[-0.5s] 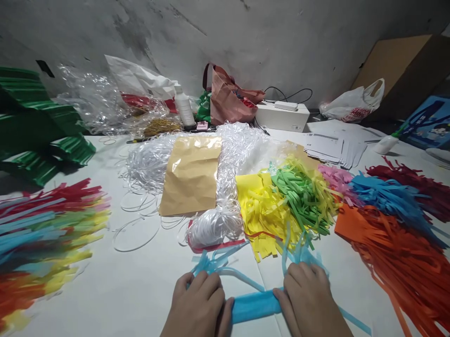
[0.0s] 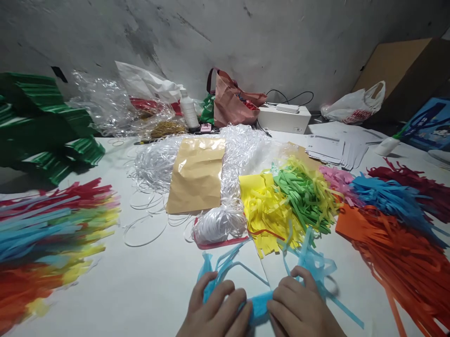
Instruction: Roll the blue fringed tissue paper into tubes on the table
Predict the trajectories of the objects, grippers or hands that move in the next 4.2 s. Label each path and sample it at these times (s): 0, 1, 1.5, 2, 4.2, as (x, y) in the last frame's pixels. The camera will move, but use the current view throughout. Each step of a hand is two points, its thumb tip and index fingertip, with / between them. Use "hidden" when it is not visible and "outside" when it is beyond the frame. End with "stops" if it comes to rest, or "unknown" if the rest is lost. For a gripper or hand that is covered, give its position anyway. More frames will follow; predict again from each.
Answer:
blue fringed tissue paper: (259, 305) (261, 317) (261, 311) stops
left hand: (240, 305)/(247, 305) (237, 320)/(243, 326) unknown
right hand: (277, 297)/(275, 318) (295, 308)/(280, 311) (295, 293)/(296, 308) (282, 298)/(275, 314) (275, 299)/(271, 315)

